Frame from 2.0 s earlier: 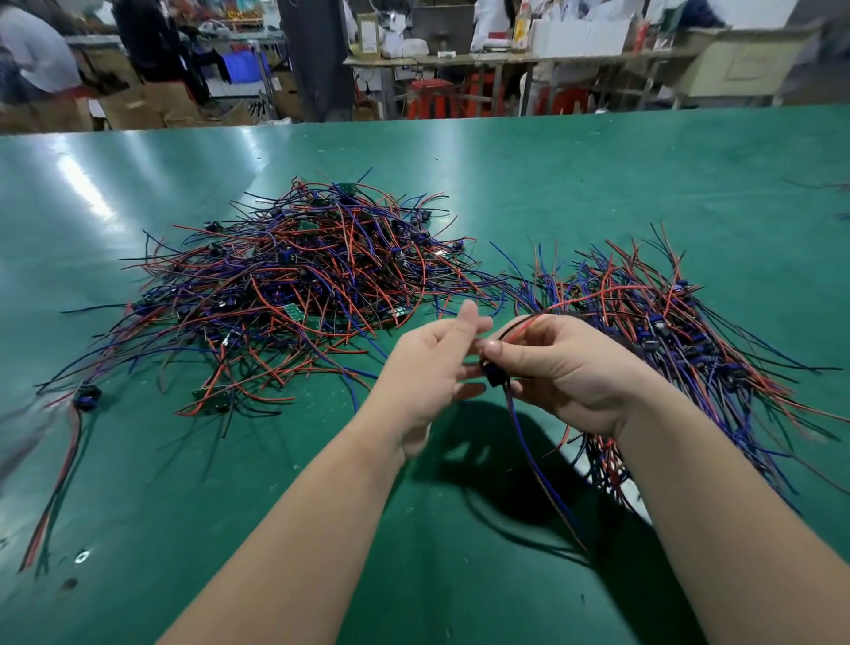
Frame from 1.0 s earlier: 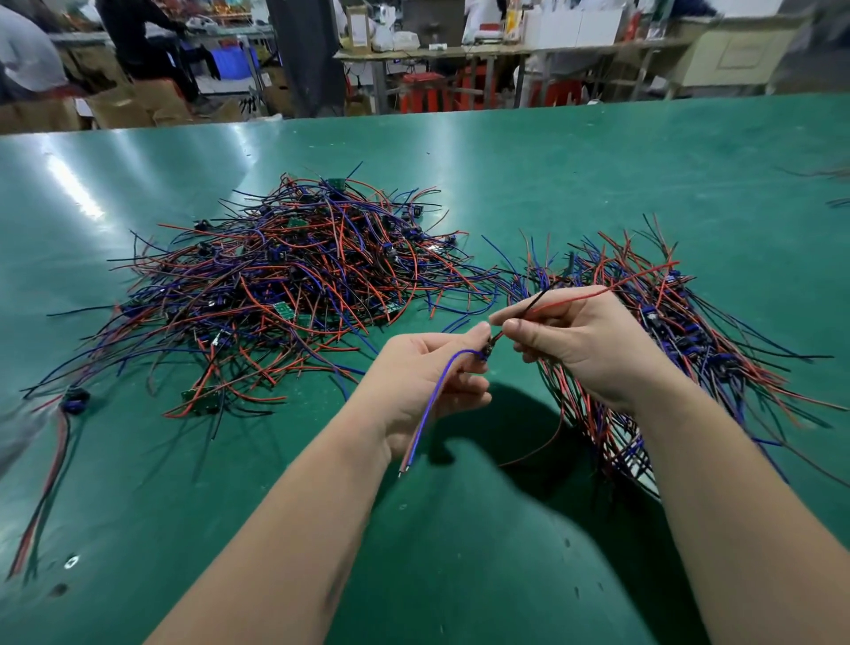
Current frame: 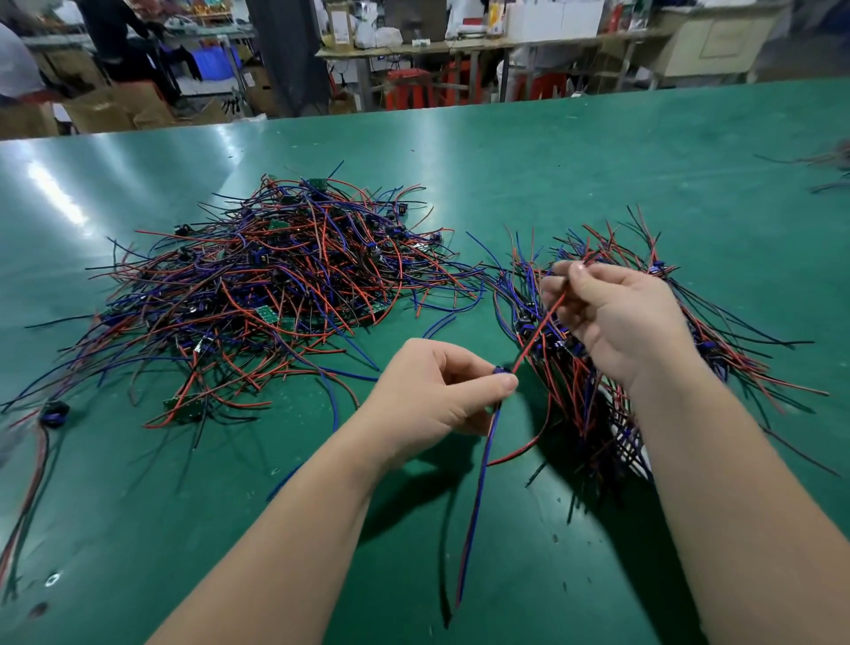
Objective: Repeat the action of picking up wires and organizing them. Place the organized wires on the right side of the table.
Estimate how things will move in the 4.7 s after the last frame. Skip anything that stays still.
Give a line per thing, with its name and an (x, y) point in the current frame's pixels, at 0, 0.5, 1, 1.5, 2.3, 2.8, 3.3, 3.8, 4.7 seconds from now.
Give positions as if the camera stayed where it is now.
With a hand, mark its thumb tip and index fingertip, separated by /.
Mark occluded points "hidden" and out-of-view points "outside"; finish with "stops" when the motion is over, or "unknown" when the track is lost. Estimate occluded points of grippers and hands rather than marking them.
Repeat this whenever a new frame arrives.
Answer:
small circuit board with red, black and blue wires: (505, 372) (508, 368) (489, 308) (500, 295) (528, 401) (443, 339) (594, 276) hidden hidden
left hand: (514, 384)/(507, 396) (511, 359)/(516, 366) (489, 318)/(475, 318) (501, 329)/(483, 326) (541, 401)/(536, 413) (453, 314)/(456, 330) (340, 305)/(335, 294) (287, 302)/(286, 310) (429, 318)/(447, 315)
right hand: (566, 266)/(557, 269) (623, 251)/(591, 256) (508, 295)/(492, 280) (518, 274)/(505, 277) (570, 258)/(580, 256) (442, 336)/(437, 324) (588, 273)/(587, 264) (566, 290)/(558, 289) (504, 269)/(493, 261)

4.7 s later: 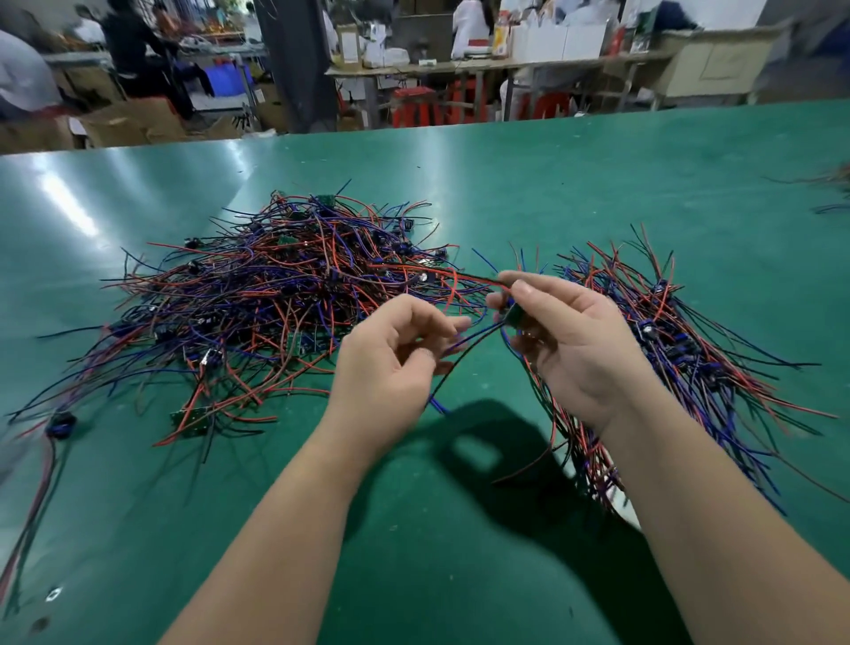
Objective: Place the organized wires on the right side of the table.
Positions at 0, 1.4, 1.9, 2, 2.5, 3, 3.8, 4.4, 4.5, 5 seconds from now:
small circuit board with red, black and blue wires: (513, 314) (471, 337) (457, 347) (473, 360) (491, 430) (477, 331) (546, 481) (458, 344) (469, 339) (617, 327)
left hand: (434, 336)/(452, 334) (475, 332)/(476, 328) (475, 356)/(472, 349) (484, 373)/(478, 360) (507, 442)/(525, 425) (499, 353)/(473, 334) (561, 483)/(545, 469) (458, 326)/(471, 350) (458, 328)/(472, 339) (311, 353)/(297, 325)
right hand: (510, 289)/(498, 281) (469, 322)/(471, 322) (459, 339)/(457, 338) (464, 335)/(471, 350) (583, 263)/(562, 269) (487, 315)/(485, 311) (604, 265)/(609, 268) (449, 354)/(456, 334) (463, 338)/(471, 324) (607, 319)/(612, 313)

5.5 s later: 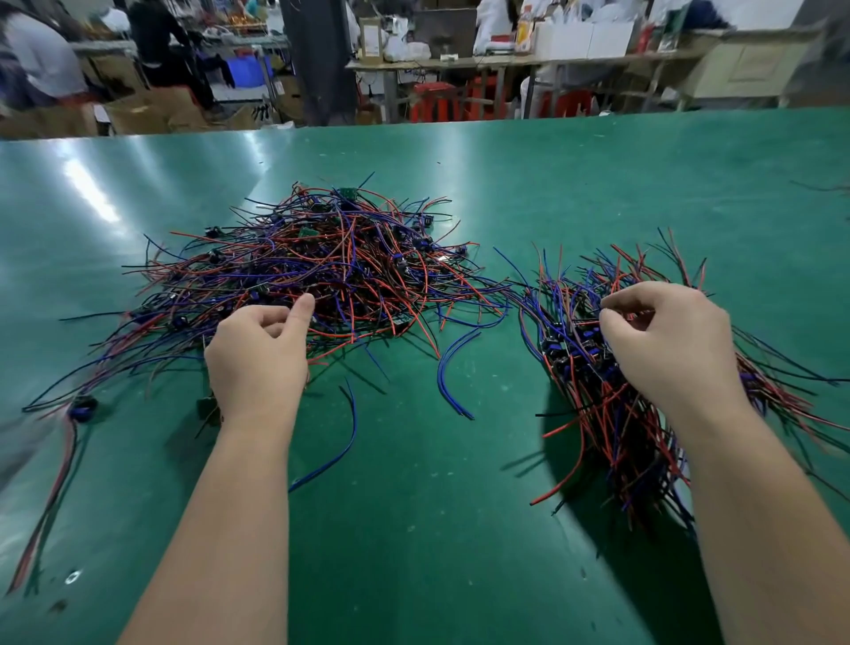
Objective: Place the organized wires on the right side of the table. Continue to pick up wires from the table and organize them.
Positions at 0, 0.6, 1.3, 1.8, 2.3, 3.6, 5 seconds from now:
small circuit board with red, black and blue wires: hidden hidden (493, 319) (527, 300) (558, 320) (524, 339) (521, 388)
left hand: (301, 289)/(296, 313) (357, 311)/(308, 298) (499, 329)/(489, 301) (505, 344)/(503, 301) (440, 297)/(462, 325) (515, 339)/(540, 336) (529, 374)/(530, 394)
right hand: (609, 308)/(600, 301) (581, 304)/(569, 300) (522, 296)/(480, 297) (543, 303)/(547, 293) (568, 302)/(553, 276) (563, 323)/(560, 302) (521, 323)/(512, 324)

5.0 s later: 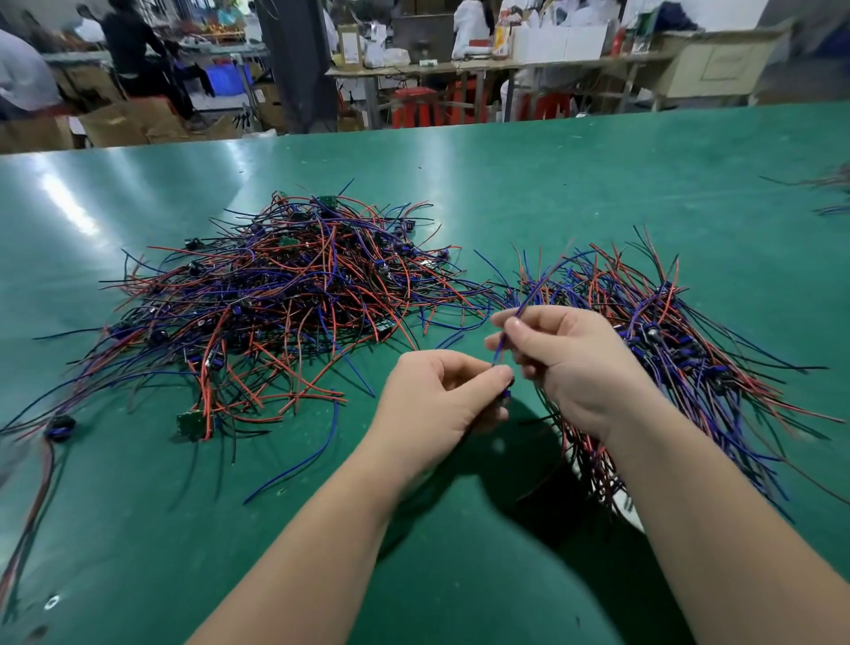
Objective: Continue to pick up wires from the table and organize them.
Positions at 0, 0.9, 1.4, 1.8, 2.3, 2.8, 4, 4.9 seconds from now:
small circuit board with red, black and blue wires: (502, 388) (463, 358) (647, 298) hidden hidden hidden hidden hidden
small circuit board with red, black and blue wires: hidden hidden hidden hidden (339, 269) (485, 328) (495, 360) (514, 395)
left hand: (510, 375)/(510, 395) (462, 328)/(469, 362) (323, 331)/(319, 315) (295, 317)/(301, 335) (358, 283)/(389, 269) (393, 265)/(465, 311) (501, 361)/(499, 368) (521, 390)/(542, 362)
right hand: (501, 325)/(491, 326) (442, 374)/(449, 352) (623, 298)/(627, 281) (583, 324)/(594, 307) (511, 334)/(494, 309) (452, 337)/(453, 312) (493, 329)/(468, 339) (594, 269)/(559, 268)

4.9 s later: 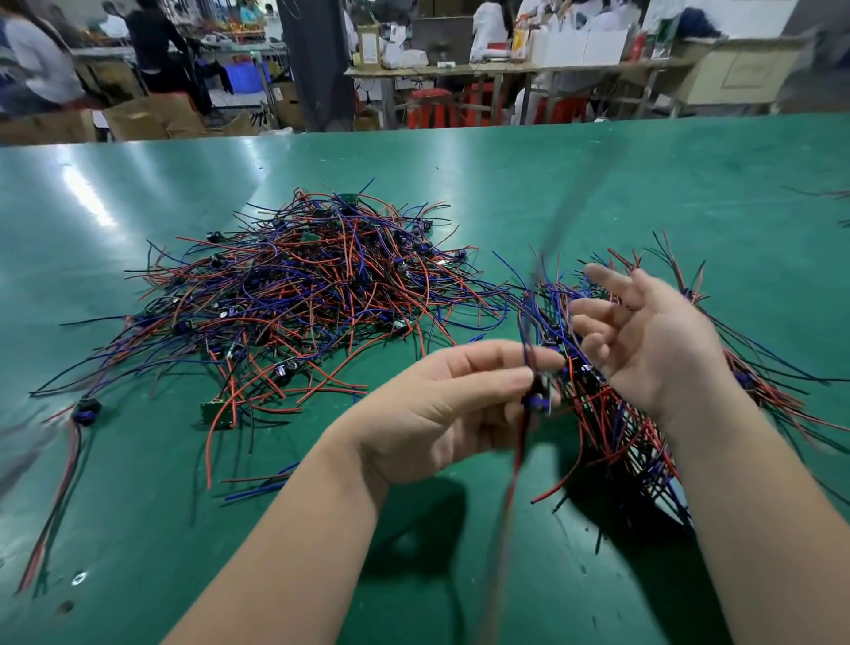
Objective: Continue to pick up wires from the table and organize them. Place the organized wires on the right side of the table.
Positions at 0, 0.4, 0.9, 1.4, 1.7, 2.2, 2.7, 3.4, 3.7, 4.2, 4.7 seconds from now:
small circuit board with red, black and blue wires: (538, 394) (505, 319) (514, 359) (520, 452) (469, 333) (657, 284) hidden hidden hidden hidden hidden
small circuit board with red, black and blue wires: hidden hidden hidden hidden hidden hidden hidden (494, 356) (503, 350) (512, 391) (545, 412)
left hand: (545, 389)/(568, 362) (518, 341)/(485, 338) (524, 364)/(510, 356) (540, 465)/(523, 448) (483, 331)/(469, 338) (424, 350)/(399, 353) (447, 360)/(434, 373) (471, 308)/(475, 327) (507, 350)/(510, 345) (530, 397)/(503, 368) (560, 433)/(555, 401)
right hand: (616, 273)/(581, 271) (526, 315)/(504, 305) (509, 328)/(490, 337) (646, 258)/(619, 257) (580, 269)/(577, 288) (637, 286)/(641, 262) (575, 316)/(560, 312) (493, 352)/(495, 343) (504, 338)/(490, 339) (522, 335)/(522, 338) (626, 282)/(629, 293)

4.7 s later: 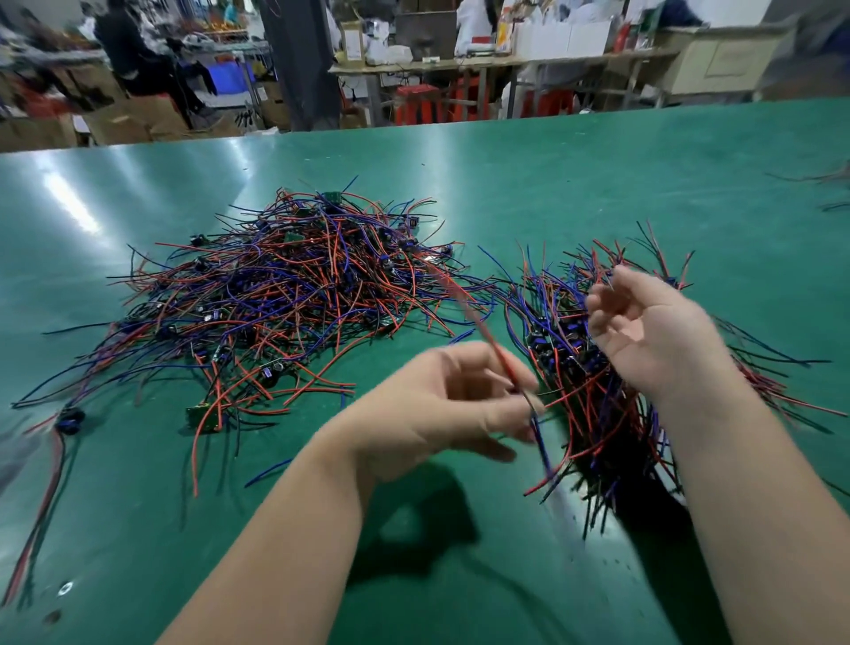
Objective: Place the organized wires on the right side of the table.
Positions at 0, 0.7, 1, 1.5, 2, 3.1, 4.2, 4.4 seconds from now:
small circuit board with red, black and blue wires: (526, 403) (507, 322) (499, 353) (516, 419) (465, 341) hidden hidden hidden
small circuit board with red, black and blue wires: hidden hidden hidden hidden hidden (449, 349) (512, 387) (497, 371)
left hand: (542, 423)/(536, 392) (509, 351)/(510, 309) (510, 354)/(493, 342) (531, 420)/(534, 411) (452, 320)/(471, 337) (441, 314)/(448, 265) (516, 379)/(533, 377) (498, 364)/(515, 368)
right hand: (608, 272)/(611, 282) (512, 302)/(516, 312) (493, 331)/(486, 334) (608, 267)/(593, 271) (462, 346)/(463, 328) (476, 313)/(469, 317) (550, 285)/(552, 298) (501, 345)/(485, 356)

